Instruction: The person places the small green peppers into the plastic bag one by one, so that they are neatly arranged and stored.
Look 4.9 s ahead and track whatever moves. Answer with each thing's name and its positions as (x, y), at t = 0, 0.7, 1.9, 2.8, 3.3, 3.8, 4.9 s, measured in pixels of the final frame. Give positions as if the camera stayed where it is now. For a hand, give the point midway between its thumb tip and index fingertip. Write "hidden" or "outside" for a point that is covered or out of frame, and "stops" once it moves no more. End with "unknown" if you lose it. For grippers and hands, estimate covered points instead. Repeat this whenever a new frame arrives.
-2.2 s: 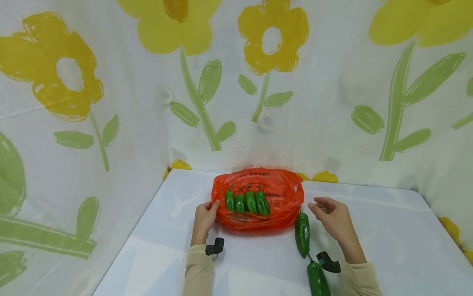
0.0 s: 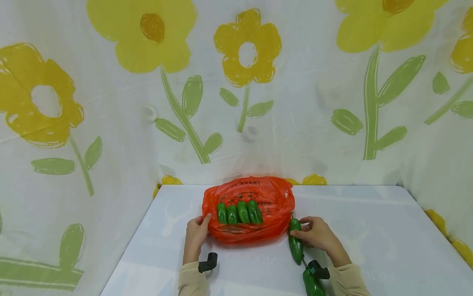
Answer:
small green pepper: (296, 240) (297, 241) (304, 230) (308, 224) (303, 218) (295, 212) (279, 205)
right hand: (295, 230) (297, 230) (307, 220) (311, 215) (306, 209) (297, 202) (280, 197)

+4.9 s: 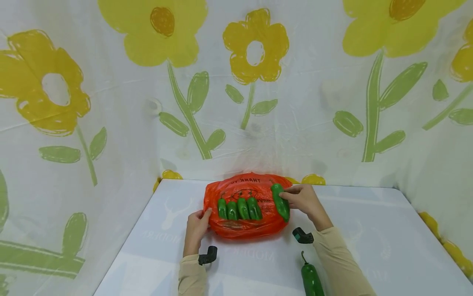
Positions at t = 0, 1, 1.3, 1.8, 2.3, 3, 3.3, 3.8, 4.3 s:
small green pepper: (280, 202) (268, 197) (267, 197) (265, 196) (265, 199) (265, 205) stops
right hand: (281, 194) (268, 191) (266, 190) (265, 189) (266, 195) (265, 204) (264, 205) stops

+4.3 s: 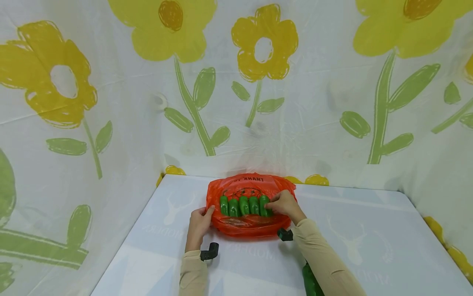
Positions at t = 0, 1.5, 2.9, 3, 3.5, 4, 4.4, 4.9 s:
right hand: (266, 207) (274, 197) (311, 227) (312, 229) (318, 243) (320, 254) (318, 263) (316, 275)

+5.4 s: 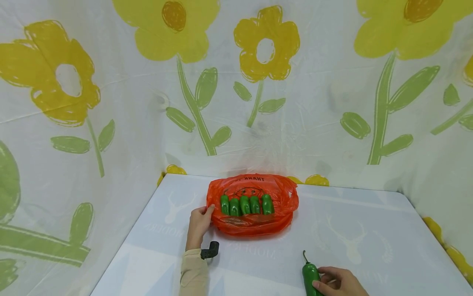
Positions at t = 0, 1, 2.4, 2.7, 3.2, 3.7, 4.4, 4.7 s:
small green pepper: (313, 283) (311, 283) (317, 269) (316, 263) (312, 250) (308, 238) (301, 222) (298, 217)
right hand: (313, 278) (312, 281) (315, 260) (315, 253) (311, 240) (308, 228) (301, 214) (298, 208)

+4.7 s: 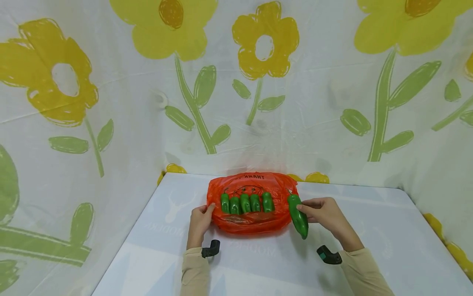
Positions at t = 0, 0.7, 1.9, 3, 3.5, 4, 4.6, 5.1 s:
small green pepper: (298, 215) (290, 206) (280, 195) (275, 194) (275, 196) (276, 198) stops
right hand: (299, 206) (290, 198) (280, 189) (276, 188) (276, 192) (275, 196) (275, 199) (275, 200)

